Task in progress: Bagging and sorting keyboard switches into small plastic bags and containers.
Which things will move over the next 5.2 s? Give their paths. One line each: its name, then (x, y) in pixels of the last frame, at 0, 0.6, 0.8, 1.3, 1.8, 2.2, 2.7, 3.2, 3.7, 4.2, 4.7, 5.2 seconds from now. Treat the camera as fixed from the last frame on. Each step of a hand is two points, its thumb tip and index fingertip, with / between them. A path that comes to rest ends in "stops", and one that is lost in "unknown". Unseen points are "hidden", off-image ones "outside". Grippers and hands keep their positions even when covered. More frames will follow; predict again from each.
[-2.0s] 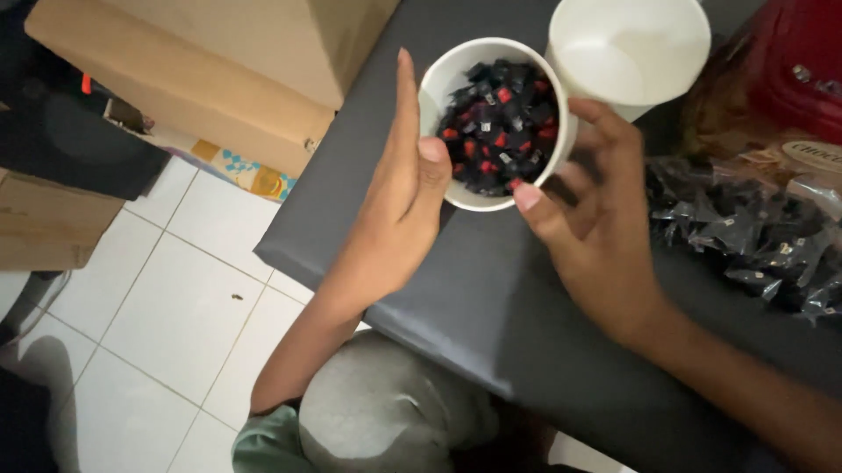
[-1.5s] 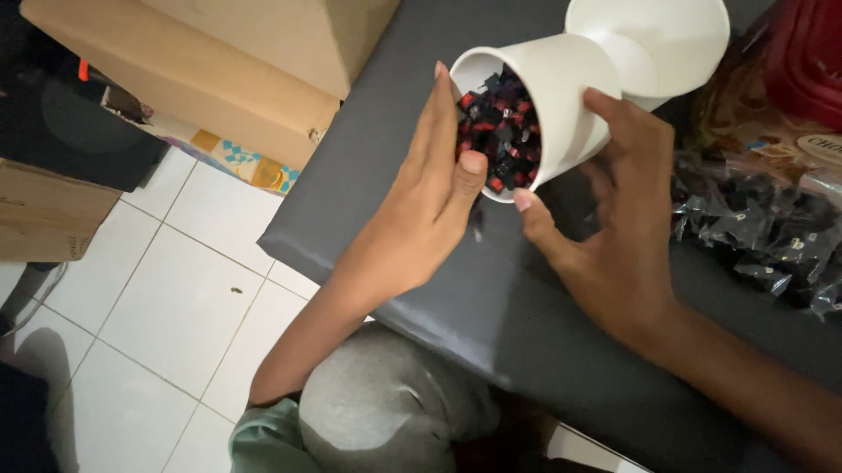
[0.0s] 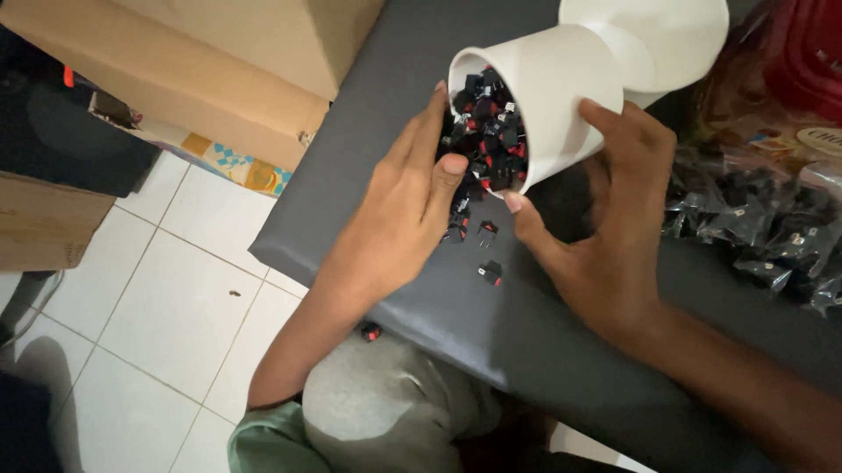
left hand: (456, 158)/(443, 85) (437, 138)/(447, 66) (421, 137)/(430, 62) (418, 134)/(428, 56) (416, 148)/(430, 63) (401, 162)/(446, 81) (372, 154)/(435, 78) (393, 154)/(455, 87) (406, 157)/(456, 88) (445, 152)/(455, 99) (488, 183)/(457, 103) (473, 174)/(447, 108)
right hand: (515, 193)/(585, 110) (523, 207)/(624, 143) (531, 211)/(626, 149) (535, 228)/(591, 172) (507, 259)/(517, 231) (460, 266)/(446, 248) (404, 328)/(379, 327) (377, 355)/(365, 349) (381, 347)/(359, 338) (373, 357)/(357, 332) (374, 362)/(366, 337) (519, 247)/(491, 215)

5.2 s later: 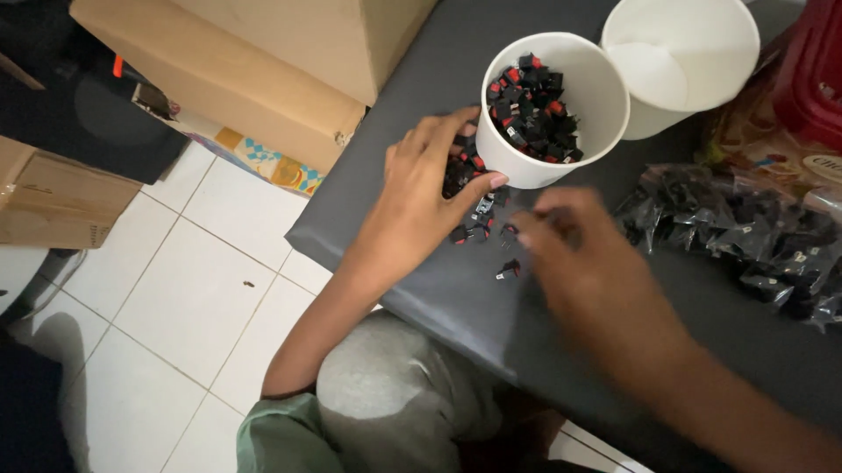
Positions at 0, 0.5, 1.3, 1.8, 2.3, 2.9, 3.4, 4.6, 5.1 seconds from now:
small bunch of black and red switches: hidden hidden hidden hidden hidden (468, 223) (468, 225) (466, 215) (515, 242)
left hand: (502, 179)/(482, 117) (475, 173)/(484, 147) (498, 171)/(489, 156) (492, 165)/(498, 160) (482, 148)/(488, 159) (507, 216)/(487, 214) (500, 221)/(494, 211) (492, 201)/(483, 196) (539, 236)/(531, 229)
right hand: (540, 248)/(517, 217) (511, 246)/(518, 195) (500, 227)/(507, 189) (517, 213)/(503, 184) (529, 216)/(498, 190) (523, 211)/(504, 201) (513, 215)/(509, 197) (509, 221)/(504, 207) (546, 268)/(533, 240)

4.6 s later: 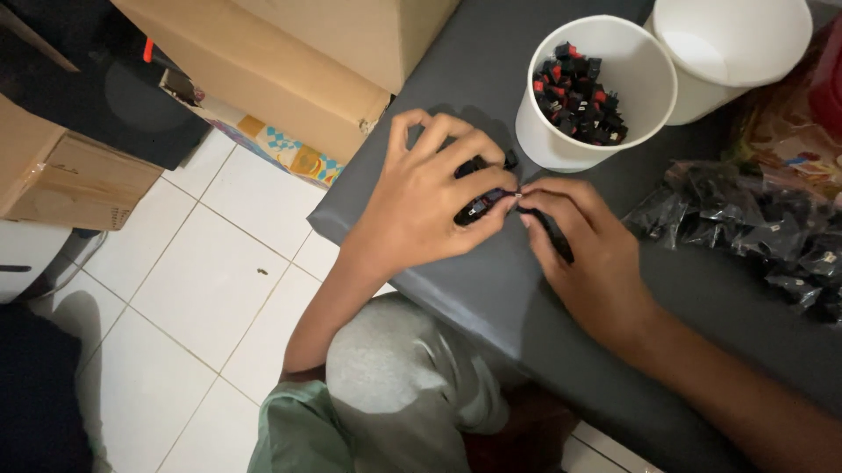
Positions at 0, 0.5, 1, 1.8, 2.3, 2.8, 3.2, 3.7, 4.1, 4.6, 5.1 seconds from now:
small bunch of black and red switches: (487, 205) (534, 233) (683, 342) (739, 388) (761, 386) hidden hidden hidden hidden hidden hidden
left hand: (514, 190)/(504, 186) (559, 226)/(552, 220) (678, 345)/(663, 334) (755, 403)/(743, 389) (763, 398)/(756, 382) (556, 268)/(548, 220) (436, 218)/(421, 195) (432, 212)/(427, 211) (456, 241)/(442, 222) (458, 249)/(458, 213) (436, 232)/(456, 215)
right hand: (529, 213)/(525, 198) (564, 261)/(552, 233) (711, 378)/(693, 361) (755, 435)/(728, 400) (743, 417)/(754, 390) (574, 278)/(574, 224) (462, 241)/(454, 189) (476, 237)/(466, 195) (474, 230)/(472, 211) (479, 219)/(485, 226) (483, 214)/(485, 216)

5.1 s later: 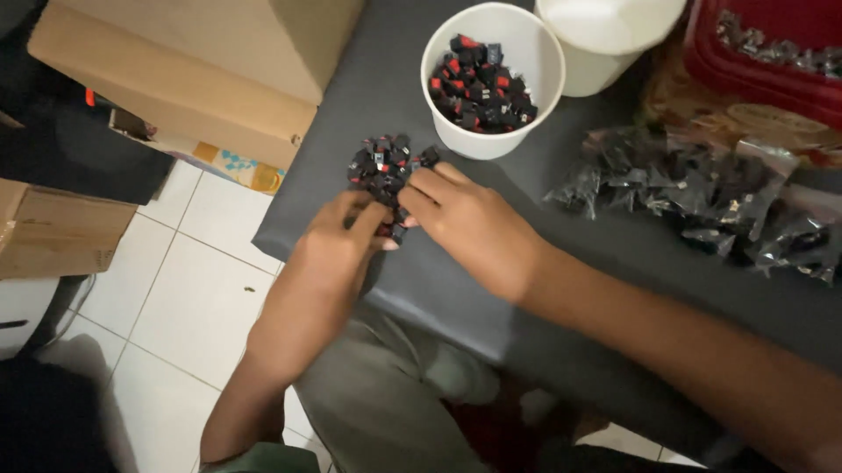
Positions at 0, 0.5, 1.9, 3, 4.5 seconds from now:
small bunch of black and red switches: (393, 229) (391, 231) (397, 223) (418, 230) (669, 310)
left hand: (375, 241)/(390, 222) (396, 246)/(385, 227) (398, 234)/(386, 215) (420, 236)/(409, 221) (659, 318)/(667, 300)
right hand: (420, 216)/(419, 218) (410, 202)/(412, 206) (403, 212)/(410, 196) (425, 223)/(431, 216) (699, 335)/(688, 295)

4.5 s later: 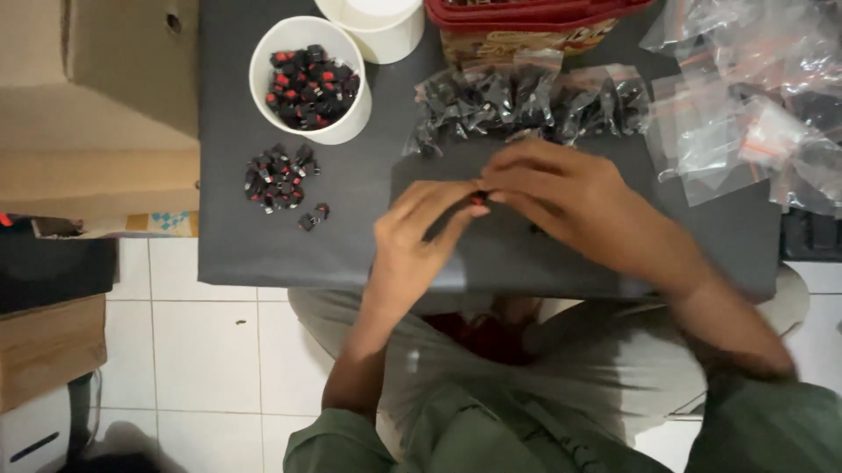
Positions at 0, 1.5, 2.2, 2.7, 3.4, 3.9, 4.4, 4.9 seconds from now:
small bunch of black and red switches: (480, 198) (545, 212) (542, 214) stops
left hand: (482, 206)/(478, 192) (526, 223)/(531, 197) (533, 227)/(533, 196) (532, 236)/(534, 195) (533, 234)/(533, 195) stops
right hand: (503, 207)/(481, 183) (555, 244)/(558, 205) (546, 241)/(551, 211) (549, 240)/(551, 212) (548, 238)/(550, 211) (548, 241)/(548, 212) (550, 235)/(549, 210) (543, 240)/(551, 211)

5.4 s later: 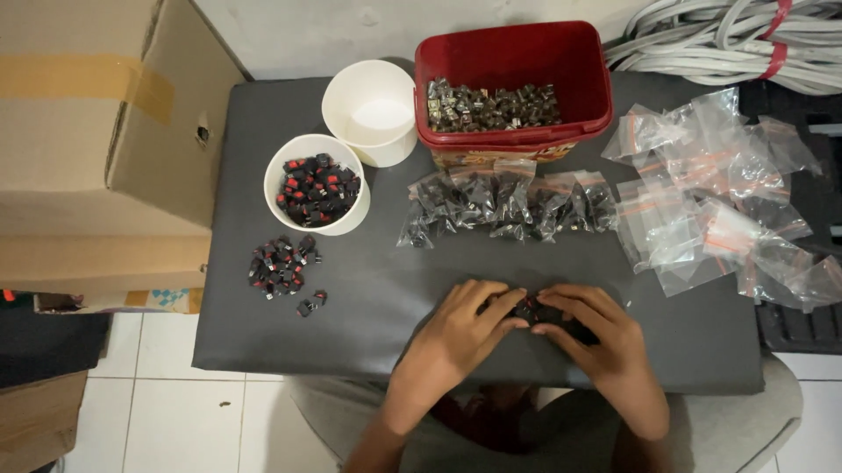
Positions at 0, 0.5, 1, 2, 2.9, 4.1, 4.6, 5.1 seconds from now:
small bunch of black and red switches: (531, 309) (530, 311) (528, 313) (528, 307) (508, 302) (470, 314) (470, 314) hidden
pair of black and red switches: (312, 302) (312, 302) (312, 302) (312, 302) (312, 302) (292, 311) (296, 311) (446, 301)
left hand: (522, 324)/(522, 294) (521, 326)/(520, 295) (522, 326)/(524, 298) (518, 320)/(518, 293) (499, 310)/(500, 285) (271, 328)/(262, 308) (274, 327)/(269, 314) (430, 316)/(428, 296)
right hand: (536, 331)/(540, 301) (537, 328)/(540, 301) (535, 321)/(539, 300) (538, 328)/(538, 304) (519, 318)/(520, 292) (296, 315)/(285, 303) (299, 314)/(290, 304) (455, 316)/(447, 305)

